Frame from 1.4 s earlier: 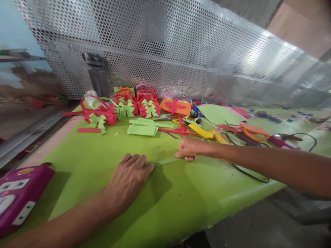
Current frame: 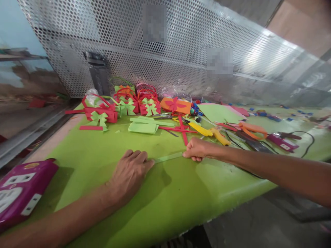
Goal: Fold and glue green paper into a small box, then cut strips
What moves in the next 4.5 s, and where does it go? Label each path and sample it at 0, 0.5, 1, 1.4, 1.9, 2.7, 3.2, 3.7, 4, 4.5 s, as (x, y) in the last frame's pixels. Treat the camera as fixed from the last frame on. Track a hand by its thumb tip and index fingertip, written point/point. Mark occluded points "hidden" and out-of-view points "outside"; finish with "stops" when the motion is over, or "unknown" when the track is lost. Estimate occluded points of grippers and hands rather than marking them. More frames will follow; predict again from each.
folded green paper strip: (169, 157) (172, 159) (156, 162) (148, 165) (146, 168) (146, 164) stops
left hand: (141, 162)/(150, 164) (152, 162)/(159, 163) (144, 161)/(146, 165) (131, 168)/(136, 167) (128, 171)/(129, 178) (129, 168)/(129, 176) (129, 166)/(128, 177) (129, 167)/(126, 177) (128, 167)/(126, 176) (126, 169)/(145, 154)
right hand: (185, 157)/(192, 158) (173, 151)/(173, 151) (166, 160)/(167, 159) (166, 163)/(166, 161) (167, 163)/(160, 161) (164, 163)/(163, 162) (161, 158)/(162, 162) (162, 157)/(164, 162) (161, 157)/(163, 162) (161, 158)/(160, 157)

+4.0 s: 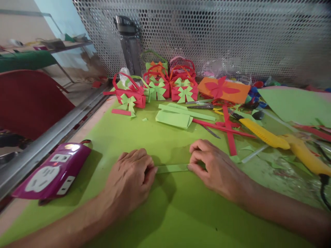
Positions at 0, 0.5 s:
left hand: (151, 166)/(148, 177) (149, 167)/(171, 153)
right hand: (192, 162)/(194, 171) (191, 163)/(190, 162)

